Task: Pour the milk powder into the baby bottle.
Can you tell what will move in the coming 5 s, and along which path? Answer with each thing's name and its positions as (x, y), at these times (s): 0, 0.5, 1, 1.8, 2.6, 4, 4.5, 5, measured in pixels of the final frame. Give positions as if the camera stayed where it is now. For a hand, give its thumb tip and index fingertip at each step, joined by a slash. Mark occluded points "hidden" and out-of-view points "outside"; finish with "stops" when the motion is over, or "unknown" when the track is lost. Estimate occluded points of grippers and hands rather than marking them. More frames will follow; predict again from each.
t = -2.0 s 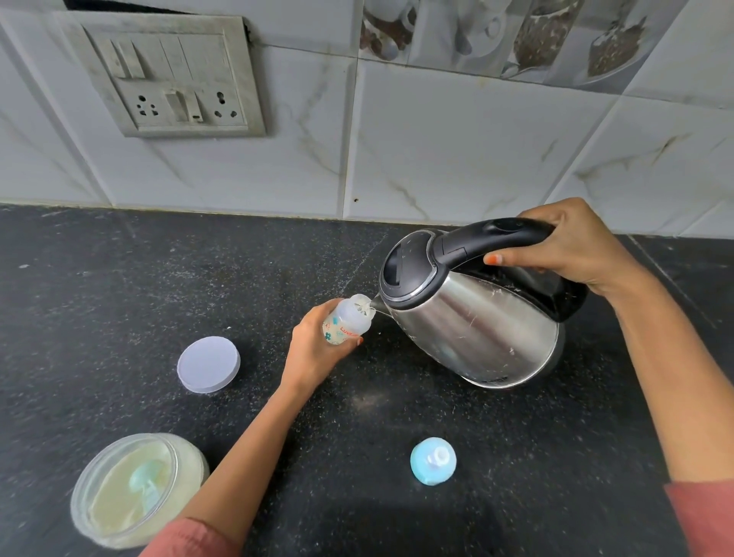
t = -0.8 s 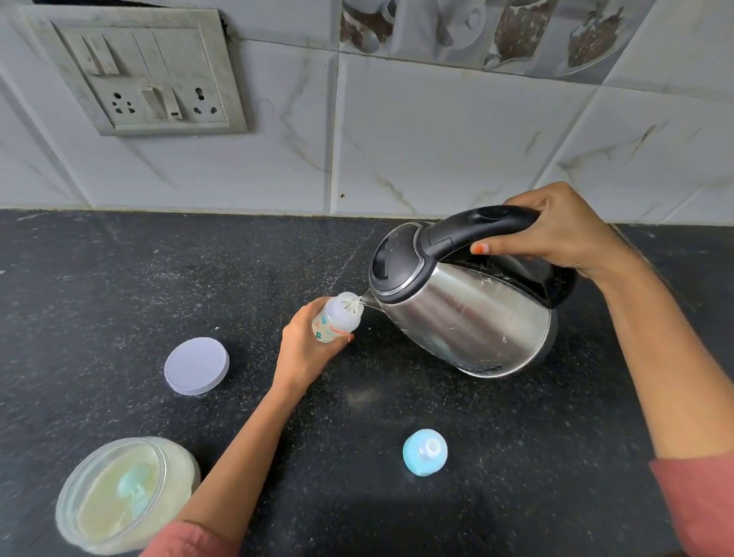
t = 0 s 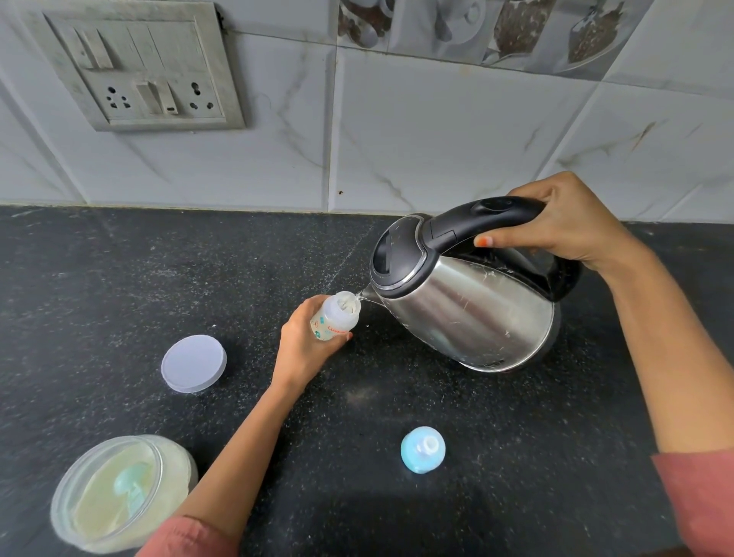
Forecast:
steel kettle with black handle: (469, 293) (472, 293) (472, 293) (475, 291) (480, 290) (464, 305) (487, 289) (490, 273)
patterned baby bottle: (334, 317) (335, 319) (334, 319) (335, 320) (337, 319) (341, 322) (339, 327) (347, 324)
left hand: (349, 335)/(332, 298) (352, 337)/(334, 301) (352, 337)/(332, 300) (351, 338)/(333, 301) (354, 337)/(334, 301) (359, 337)/(338, 301) (357, 340)/(336, 303) (363, 337)/(343, 301)
right hand: (472, 242)/(478, 227) (482, 240)/(483, 225) (483, 242)/(482, 223) (485, 240)/(480, 222) (492, 238)/(488, 220) (502, 263)/(507, 245) (558, 251)/(562, 241) (577, 232)/(561, 238)

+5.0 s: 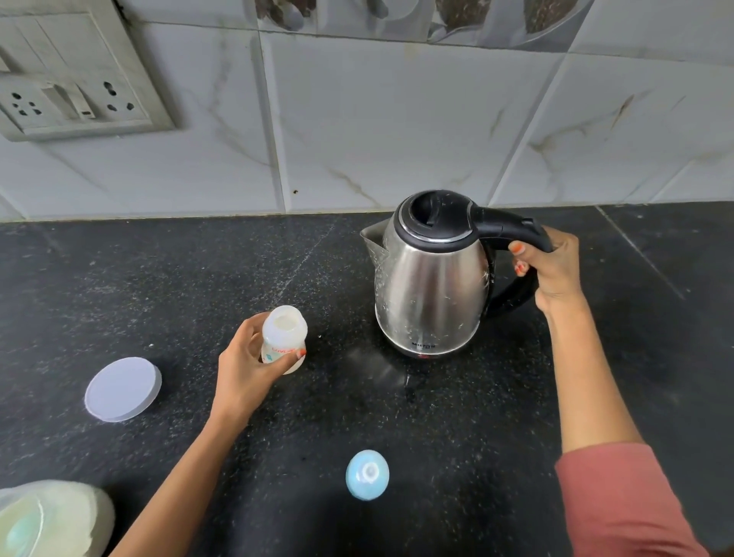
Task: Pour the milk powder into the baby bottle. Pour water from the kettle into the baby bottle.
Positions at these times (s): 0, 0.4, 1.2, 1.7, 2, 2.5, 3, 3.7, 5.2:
patterned baby bottle: (283, 340) (288, 338) (287, 377) (296, 460) (291, 483) (262, 508) (252, 523) (250, 523) (255, 519)
blue and clear bottle cap: (367, 474) (367, 474) (367, 474) (367, 474) (366, 474) (317, 481) (250, 503) (257, 496) (260, 492)
left hand: (302, 353)/(278, 315) (309, 353)/(285, 315) (310, 393)/(285, 354) (319, 476)/(290, 434) (317, 509)/(289, 452) (289, 530)/(264, 478) (282, 535)/(257, 483) (279, 532)/(253, 480) (278, 531)/(254, 479)
right hand: (517, 231)/(507, 236) (527, 230)/(516, 235) (519, 267)/(542, 234) (374, 437)/(382, 408) (346, 503)/(358, 435) (284, 520)/(319, 439) (232, 541)/(244, 462) (250, 540)/(254, 452) (228, 542)/(259, 468)

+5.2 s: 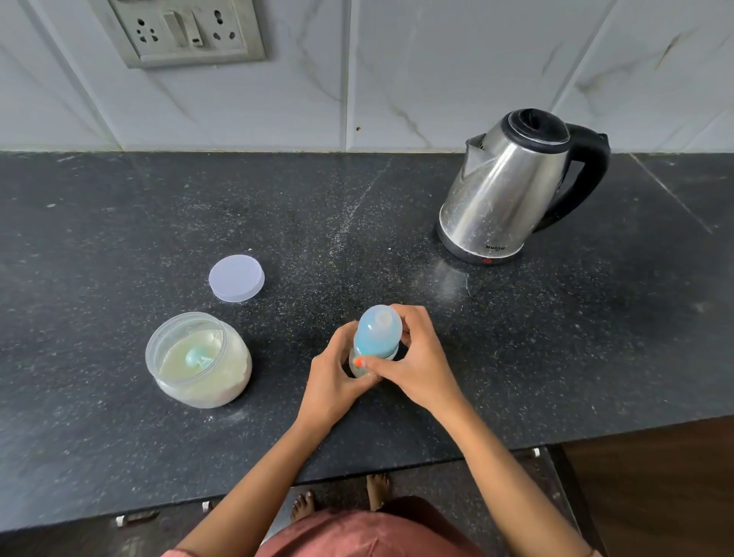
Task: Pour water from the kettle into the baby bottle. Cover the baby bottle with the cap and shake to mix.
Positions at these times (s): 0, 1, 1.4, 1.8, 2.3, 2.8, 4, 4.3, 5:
patterned baby bottle: (368, 358) (367, 360) (368, 359) (367, 360) (368, 360) (368, 361) (369, 361) (371, 361) (424, 322)
blue and clear bottle cap: (378, 331) (379, 331) (379, 332) (378, 331) (378, 332) (378, 331) (378, 331) (379, 330) (475, 295)
left hand: (383, 371)/(369, 325) (389, 371)/(370, 325) (391, 370)/(373, 322) (387, 369)/(374, 324) (387, 371)/(375, 327) (391, 366)/(376, 321) (384, 368)/(375, 324) (384, 370)/(375, 323) (339, 340)/(324, 315)
right hand: (355, 365)/(377, 313) (372, 364)/(373, 309) (367, 367)/(368, 311) (363, 359)/(379, 320) (367, 368)/(368, 304) (358, 357)/(370, 319) (351, 366)/(371, 306) (355, 369)/(374, 324) (446, 300)/(435, 293)

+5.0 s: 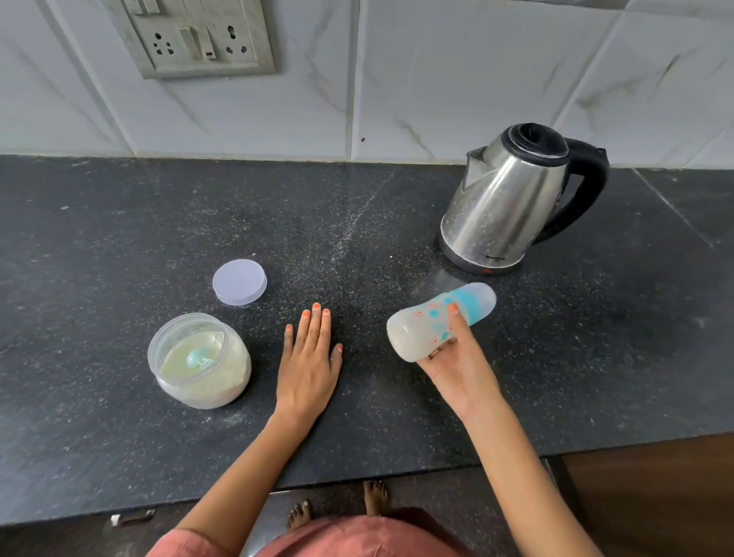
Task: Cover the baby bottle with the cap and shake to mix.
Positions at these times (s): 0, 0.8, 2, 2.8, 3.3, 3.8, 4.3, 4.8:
patterned baby bottle: (422, 328) (448, 315) (431, 324) (445, 309) (401, 354) (437, 322) (415, 338) (414, 349)
blue and clear bottle cap: (473, 303) (510, 289) (486, 281) (506, 284) (436, 297) (491, 283) (460, 286) (455, 293)
right hand: (444, 307)/(433, 301) (469, 301)/(464, 288) (452, 307)/(445, 291) (462, 294)/(461, 283) (409, 334)/(407, 320) (459, 301)/(453, 290) (428, 322)/(425, 304) (430, 328)/(424, 312)

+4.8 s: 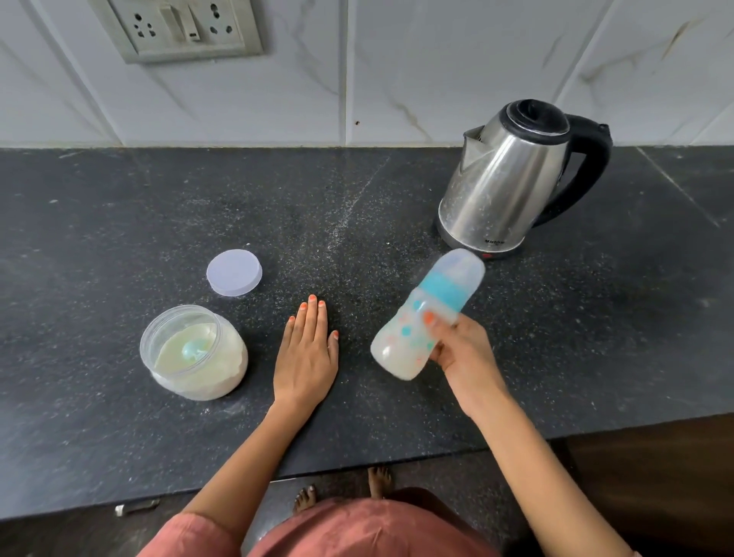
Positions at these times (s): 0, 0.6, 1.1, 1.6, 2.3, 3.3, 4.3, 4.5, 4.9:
patterned baby bottle: (411, 336) (413, 334) (427, 317) (439, 302) (435, 297) (446, 301) (439, 310) (412, 345) (415, 337)
blue and clear bottle cap: (452, 279) (459, 282) (481, 272) (502, 272) (496, 261) (503, 272) (497, 275) (448, 288) (458, 282)
right hand: (427, 315)/(420, 299) (424, 317)/(426, 299) (443, 296)/(444, 282) (449, 290)/(456, 274) (442, 284)/(449, 268) (464, 285)/(461, 274) (450, 291)/(452, 278) (413, 326)/(419, 310) (426, 316)/(424, 302)

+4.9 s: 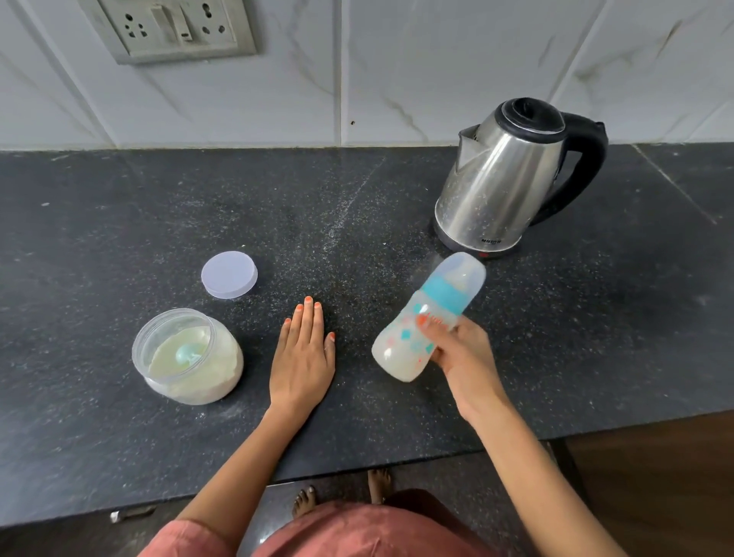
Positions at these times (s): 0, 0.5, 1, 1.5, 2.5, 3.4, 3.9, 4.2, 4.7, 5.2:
patterned baby bottle: (412, 339) (444, 300) (405, 348) (429, 316) (416, 337) (432, 318) (409, 351) (405, 350) (435, 317) (414, 336)
blue and clear bottle cap: (454, 283) (508, 276) (442, 289) (485, 275) (461, 283) (491, 282) (447, 292) (446, 293) (489, 275) (461, 286)
right hand: (422, 318)/(420, 303) (459, 285)/(460, 274) (409, 328)/(411, 312) (442, 296)/(444, 283) (428, 314)/(425, 298) (446, 297)/(446, 286) (416, 333)/(413, 315) (416, 331)/(413, 312) (447, 290)/(445, 281) (422, 315)/(422, 300)

